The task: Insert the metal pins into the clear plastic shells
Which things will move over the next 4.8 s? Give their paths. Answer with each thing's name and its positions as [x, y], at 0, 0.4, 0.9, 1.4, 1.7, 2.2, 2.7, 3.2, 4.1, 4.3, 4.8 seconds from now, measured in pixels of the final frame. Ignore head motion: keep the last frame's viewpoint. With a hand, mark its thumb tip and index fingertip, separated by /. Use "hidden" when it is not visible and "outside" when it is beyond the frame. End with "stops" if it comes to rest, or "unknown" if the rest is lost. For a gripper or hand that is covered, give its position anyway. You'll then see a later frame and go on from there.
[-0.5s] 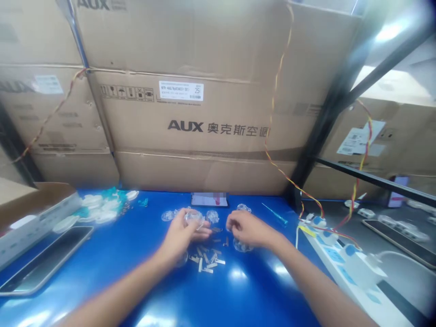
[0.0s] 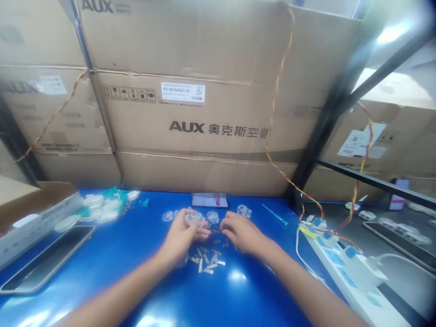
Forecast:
clear plastic shell: [193, 219] [195, 219] [194, 218] [198, 220] [205, 225] [207, 226] [208, 227] [198, 220] [203, 220] [207, 223] [233, 215]
left hand: [206, 218]/[196, 214] [208, 220]/[197, 214] [207, 220]/[197, 215] [211, 227]/[205, 216] [214, 234]/[213, 221] [213, 237]/[216, 222] [214, 238]/[216, 223] [211, 224]/[204, 215] [213, 230]/[208, 215] [216, 235]/[214, 219] [204, 220]/[199, 208]
right hand: [226, 231]/[223, 233] [226, 230]/[226, 233] [226, 232]/[221, 232] [218, 226]/[217, 229] [217, 232]/[216, 238] [216, 233]/[216, 238] [214, 231]/[215, 234] [225, 211]/[225, 218] [221, 218]/[222, 221] [211, 232]/[216, 234] [235, 220]/[238, 221]

